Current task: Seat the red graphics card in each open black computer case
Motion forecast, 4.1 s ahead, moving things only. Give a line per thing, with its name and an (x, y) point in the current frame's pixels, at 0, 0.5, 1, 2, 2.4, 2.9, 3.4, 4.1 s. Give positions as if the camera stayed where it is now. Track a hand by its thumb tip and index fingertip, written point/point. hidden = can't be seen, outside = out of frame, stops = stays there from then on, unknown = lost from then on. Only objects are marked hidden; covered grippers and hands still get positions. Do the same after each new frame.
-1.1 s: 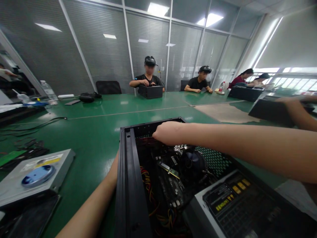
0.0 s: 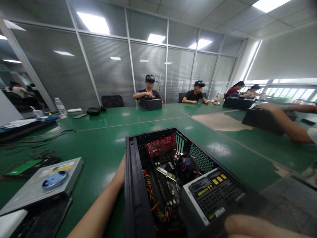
open black computer case with red graphics card: hidden hidden (180, 173) (154, 104) stops

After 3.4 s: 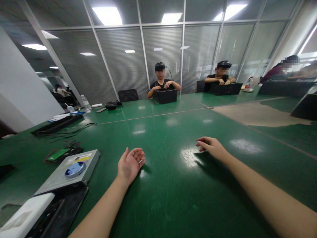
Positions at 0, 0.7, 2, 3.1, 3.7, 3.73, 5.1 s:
left hand: (129, 149)/(139, 150) (139, 150)/(142, 153) (150, 158)/(151, 159) (149, 157)/(147, 160) (148, 156)/(147, 158) (148, 156)/(147, 158) (146, 153)/(147, 153)
right hand: (198, 142)/(197, 142) (199, 145)/(199, 149) (195, 144)/(196, 150) (194, 145)/(195, 150) stops

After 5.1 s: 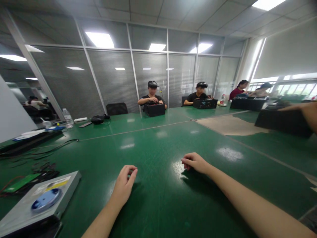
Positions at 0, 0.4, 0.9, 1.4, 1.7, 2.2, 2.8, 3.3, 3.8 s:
open black computer case with red-fan graphics card: (282, 122) (282, 122) (282, 122) (282, 122) (282, 122) (282, 122) (282, 122) (282, 122) (245, 131)
left hand: (136, 170)/(137, 170) (139, 172)/(137, 172) (140, 173)/(137, 177) (140, 173)/(138, 172) (141, 174)/(139, 175) (141, 174)/(139, 175) (140, 175)/(138, 175) (139, 176)/(137, 176) (144, 174)/(141, 174)
right hand: (182, 160)/(184, 165) (181, 160)/(184, 165) (181, 161)/(183, 164) (181, 162)/(183, 165) (181, 162)/(182, 165) (180, 163)/(181, 166) (180, 164)/(182, 166) (193, 138)/(194, 134) (216, 124)/(224, 124)

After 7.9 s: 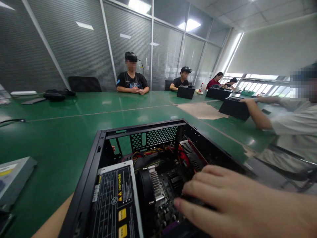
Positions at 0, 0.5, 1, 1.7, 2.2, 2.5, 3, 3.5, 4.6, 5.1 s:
open black computer case with red-fan graphics card: (156, 185) (159, 158) (160, 149) (143, 84) stops
right hand: (195, 219)/(182, 195) (224, 175)/(214, 169) (183, 163)/(189, 170) (132, 142)/(134, 140) (156, 139)/(156, 141) (158, 138)/(157, 139) stops

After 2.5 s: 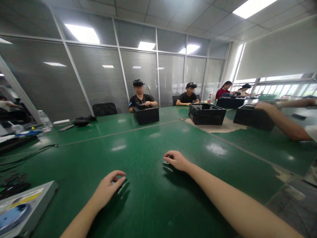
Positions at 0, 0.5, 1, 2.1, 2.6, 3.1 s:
left hand: (125, 179)/(125, 177) (129, 183)/(130, 181) (130, 182)/(132, 181) (118, 178)/(115, 180) stops
right hand: (165, 160)/(164, 160) (165, 158)/(164, 158) (164, 158)/(163, 159) (166, 159)/(165, 159) (165, 160)/(164, 160) (171, 143)/(172, 137)

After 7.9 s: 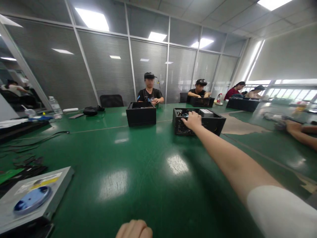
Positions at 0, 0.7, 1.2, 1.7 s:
open black computer case with blue fan: (199, 122) (203, 141) (234, 212) (203, 197)
right hand: (184, 119)/(191, 116) (198, 137)/(201, 133) (179, 157)/(178, 154) (202, 199)/(177, 172)

